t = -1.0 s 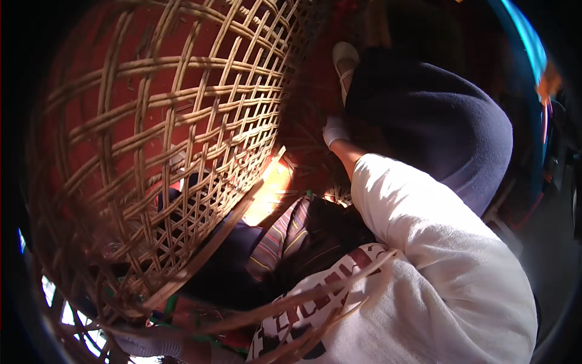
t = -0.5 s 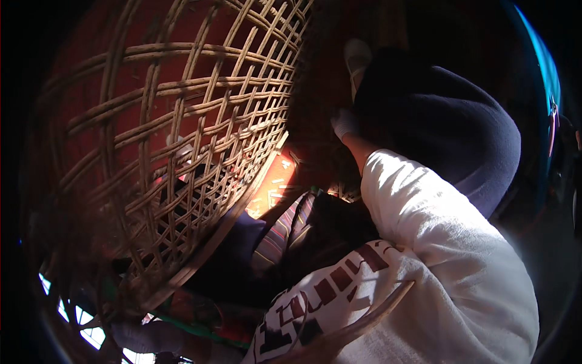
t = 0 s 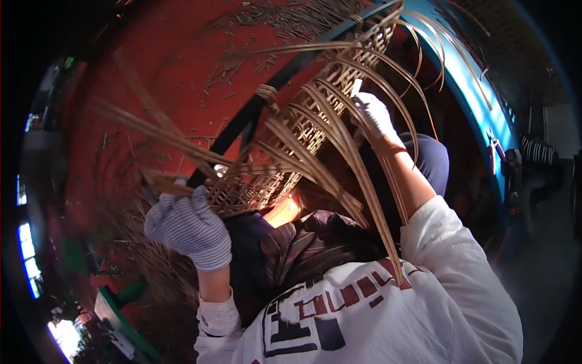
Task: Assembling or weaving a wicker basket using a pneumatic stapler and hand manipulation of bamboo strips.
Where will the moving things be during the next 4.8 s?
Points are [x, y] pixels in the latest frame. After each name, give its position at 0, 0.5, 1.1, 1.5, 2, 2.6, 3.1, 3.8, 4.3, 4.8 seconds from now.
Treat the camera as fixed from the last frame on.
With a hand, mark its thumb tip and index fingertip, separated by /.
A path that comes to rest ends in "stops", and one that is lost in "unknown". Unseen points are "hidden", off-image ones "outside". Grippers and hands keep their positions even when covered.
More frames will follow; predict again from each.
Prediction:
woven wicker basket with black metal frame: [291, 132] [279, 162] [255, 182] [235, 195] [237, 204] [233, 207] [226, 207] [227, 207] [225, 209] [221, 210]
short bamboo strip piece: [356, 88] [335, 105] [292, 143] [247, 189] [254, 202] [242, 213] [237, 213] [240, 214] [237, 218] hidden
left hand: [199, 185]/[185, 184] [253, 200]/[237, 196] [253, 224]/[239, 213] [250, 230]/[233, 213] [249, 230]/[239, 209] [261, 239]/[255, 240] [260, 237]/[254, 241] [266, 238]/[252, 242] [263, 236]/[252, 242] [264, 240]/[247, 243]
right hand: [357, 97]/[354, 97] [106, 111]/[89, 102] [275, 66]/[271, 62] [259, 159]/[242, 155] [272, 183]/[255, 179] [263, 196]/[239, 191] [261, 197]/[235, 194] [264, 202]/[235, 199] [260, 203]/[233, 205] [254, 212]/[232, 212]

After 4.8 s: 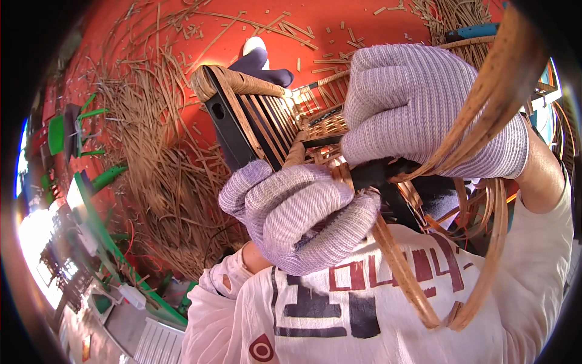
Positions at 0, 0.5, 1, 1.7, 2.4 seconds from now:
woven wicker basket with black metal frame: [323, 129] [329, 125] [347, 132] [389, 134] [371, 139]
left hand: [370, 202]/[361, 205] [358, 190]/[361, 182] [348, 183]/[359, 174] [358, 188]/[367, 150] [359, 177]/[366, 152]
right hand: [380, 158]/[355, 146] [386, 148]/[373, 140] [412, 192]/[395, 155] [410, 252]/[396, 248] [398, 121]/[399, 96]

